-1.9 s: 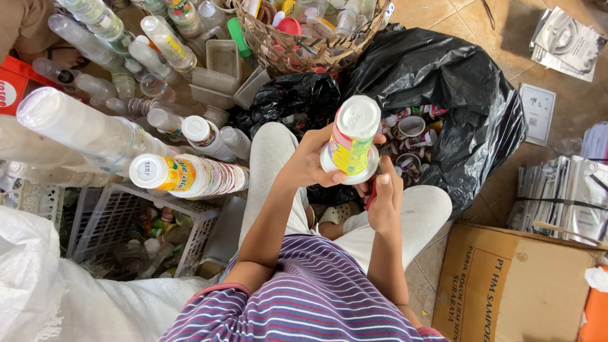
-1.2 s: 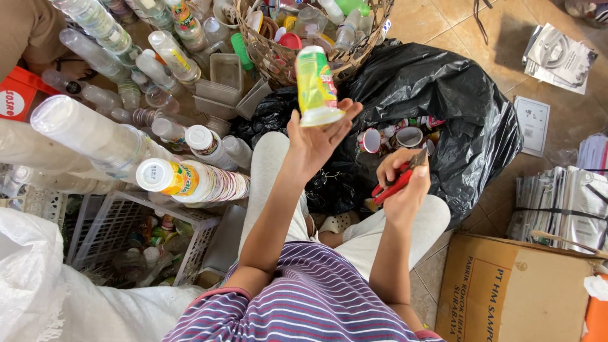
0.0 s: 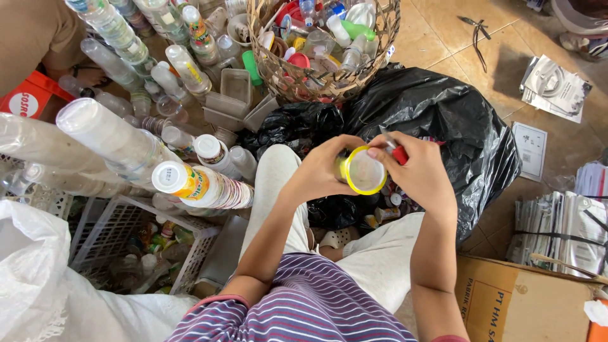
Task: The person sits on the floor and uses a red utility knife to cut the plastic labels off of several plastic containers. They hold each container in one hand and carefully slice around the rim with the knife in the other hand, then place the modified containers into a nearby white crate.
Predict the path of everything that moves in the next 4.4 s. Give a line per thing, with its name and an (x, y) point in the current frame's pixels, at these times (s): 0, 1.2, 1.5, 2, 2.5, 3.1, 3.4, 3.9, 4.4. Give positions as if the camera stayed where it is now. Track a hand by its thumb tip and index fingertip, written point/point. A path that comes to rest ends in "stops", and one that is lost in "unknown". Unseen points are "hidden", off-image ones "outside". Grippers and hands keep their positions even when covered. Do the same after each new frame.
red utility knife: (396, 150) (408, 303) (375, 235) (425, 184) (443, 178) (434, 184) (434, 180) (453, 165) (418, 155)
yellow-green labeled plastic cup: (361, 170) (336, 143) (332, 139) (354, 159) (375, 192) (369, 181) (360, 172) (367, 177) (353, 168)
left hand: (365, 197)/(363, 143) (349, 165)/(345, 140) (348, 156)/(342, 134) (371, 168)/(355, 140) (391, 203)/(385, 166) (382, 188)/(377, 154) (374, 172)/(368, 145) (377, 173)/(379, 148) (363, 190)/(359, 147)
right hand: (371, 151)/(374, 148) (317, 225)/(283, 180) (316, 222)/(318, 213) (415, 169)/(406, 197) (427, 163)/(429, 192) (417, 168)/(420, 196) (418, 165)/(409, 183) (448, 148)/(431, 176) (431, 132)/(415, 168)

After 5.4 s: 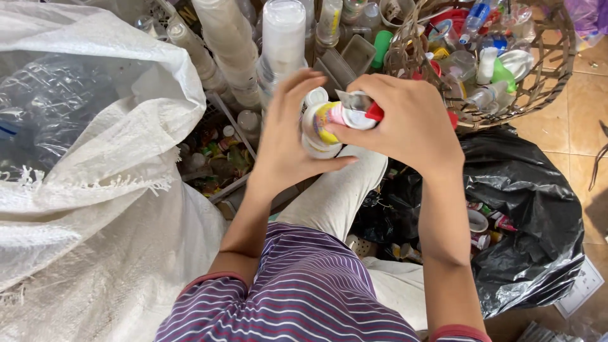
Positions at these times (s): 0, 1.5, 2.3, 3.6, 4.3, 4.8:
red utility knife: (380, 111) (351, 127) (371, 137) (454, 103) (461, 97) (427, 111)
yellow-green labeled plastic cup: (337, 121) (317, 125) (336, 129) (349, 138) (344, 137) (344, 136)
stack of nested printed cups: (320, 143) (319, 155) (326, 150) stops
left hand: (356, 160)/(323, 79) (332, 146)/(324, 109) (356, 148)/(345, 118) (358, 156)/(357, 124) (358, 151)/(351, 125) (357, 152)/(352, 126)
right hand: (338, 128)/(357, 99) (314, 146)/(326, 108) (326, 148)/(343, 114) (475, 87)/(443, 77) (478, 84)/(425, 75) (388, 83)/(392, 139)

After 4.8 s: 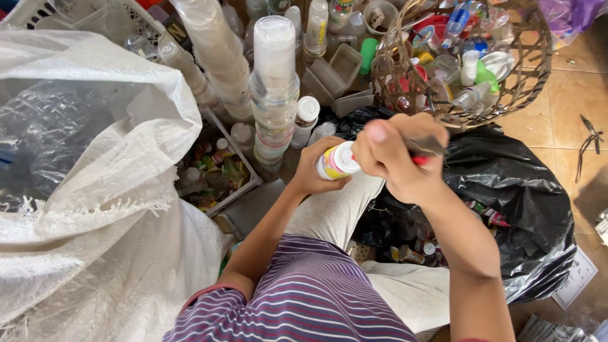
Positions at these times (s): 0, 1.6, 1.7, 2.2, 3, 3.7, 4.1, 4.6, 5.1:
red utility knife: (420, 155) (501, 265) (480, 264) (421, 234) (431, 223) (499, 276) (479, 268) (522, 265) (566, 257)
yellow-green labeled plastic cup: (339, 160) (354, 133) stops
stack of nested printed cups: (323, 168) (339, 156) stops
wide pink labeled plastic cup: (439, 202) (439, 202) (439, 202) (439, 202) (449, 193) (513, 206) (569, 194) (568, 199) outside
left hand: (352, 176)/(347, 151) (364, 229)/(357, 224) (405, 240)/(406, 228) (419, 208)/(417, 186) (424, 211)/(424, 205) (519, 197)/(509, 201) (577, 174)/(567, 177) (570, 197)/(529, 145) outside/(568, 160)
right hand: (380, 130)/(387, 179) (563, 252)/(542, 269) (524, 247)/(510, 259) (440, 211)/(434, 216) (450, 203)/(453, 205) (551, 282)/(529, 267) (522, 264)/(505, 251) (524, 265)/(546, 243) (579, 253)/outside

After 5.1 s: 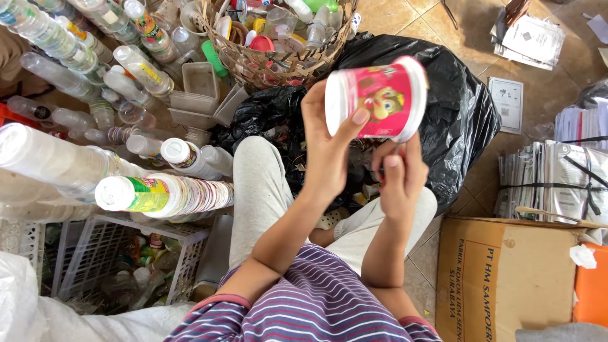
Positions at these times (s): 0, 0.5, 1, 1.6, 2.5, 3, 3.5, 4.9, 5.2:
red utility knife: (389, 163) (404, 161) (394, 188) (392, 183) (388, 179) (390, 177) (388, 181) (389, 181) (395, 170)
wide pink labeled plastic cup: (376, 101) (366, 148) (378, 143) (378, 139) (373, 139) (372, 135) (366, 133) (356, 137) (355, 141)
left hand: (366, 117)/(333, 80) (348, 148)/(349, 110) (375, 172)/(379, 117) (387, 169)/(368, 120) (377, 158)/(361, 120) (380, 160)/(359, 119) (381, 170)/(345, 126) (378, 177)/(336, 139) (376, 182)/(335, 142)
right hand: (393, 154)/(412, 113) (394, 165)/(399, 131) (381, 194)/(411, 165) (378, 189)/(393, 173) (373, 181)/(391, 164) (375, 182)/(390, 163) (379, 189)/(408, 159) (380, 184)/(406, 155) (398, 179)/(420, 139)

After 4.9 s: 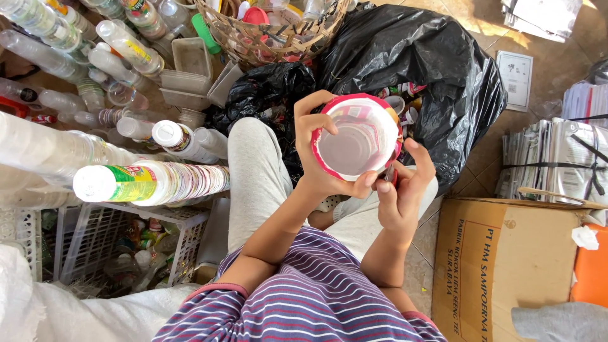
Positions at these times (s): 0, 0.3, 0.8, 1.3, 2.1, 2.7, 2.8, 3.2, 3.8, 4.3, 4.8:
red utility knife: (390, 175) (397, 164) (394, 177) (393, 178) (376, 188) (373, 182) (372, 186) (379, 160) (388, 166) stops
wide pink labeled plastic cup: (356, 137) (355, 142) (355, 146) (353, 149) (356, 150) (345, 136) (343, 137) (345, 136) stops
left hand: (379, 173)/(334, 133) (377, 180)/(333, 137) (368, 192)/(337, 134) (360, 197)/(338, 133) (364, 194)/(341, 135) (351, 176)/(331, 120) (350, 176)/(333, 115) (332, 147)/(334, 81) (320, 117)/(352, 89) (340, 139)/(353, 89) (339, 137)/(351, 87)
right hand: (382, 178)/(409, 147) (401, 173)/(424, 131) (400, 185)/(421, 130) (396, 190)/(401, 128) (415, 156)/(372, 168) (399, 159)/(359, 155) (393, 159)/(380, 127) (373, 163)/(385, 141) (377, 163)/(381, 145) (374, 166)/(389, 148) (370, 165)/(389, 140)

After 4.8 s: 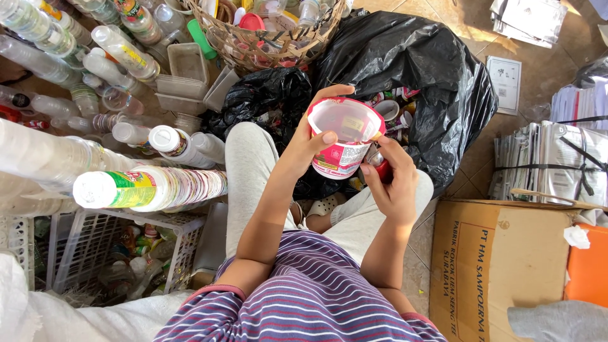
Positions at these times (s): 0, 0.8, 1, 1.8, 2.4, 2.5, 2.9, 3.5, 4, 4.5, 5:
red utility knife: (379, 163) (402, 156) (401, 149) (385, 153) (378, 164) (377, 165) (377, 170) (388, 170) (392, 170) (390, 172) (394, 178)
wide pink labeled plastic cup: (344, 136) (340, 134) (336, 133) (319, 118) (337, 135) (336, 134) (340, 138) (344, 150) (345, 160) (341, 165) (341, 172)
left hand: (334, 135)/(345, 87) (336, 137)/(340, 85) (330, 134)/(335, 82) (322, 135)/(308, 68) (353, 178)/(321, 96) (352, 179)/(321, 96) (355, 183)/(330, 103) (360, 198)/(340, 113) (355, 205)/(343, 122) (347, 215)/(348, 118) (334, 228)/(360, 132)
right hand: (365, 163)/(383, 139) (395, 153)/(403, 127) (397, 143)/(405, 116) (380, 122)/(371, 111) (378, 170)/(396, 112) (376, 174)/(396, 115) (378, 183)/(409, 119) (395, 176)/(406, 117) (404, 175)/(402, 123) (406, 180)/(397, 121) (409, 184)/(398, 125)

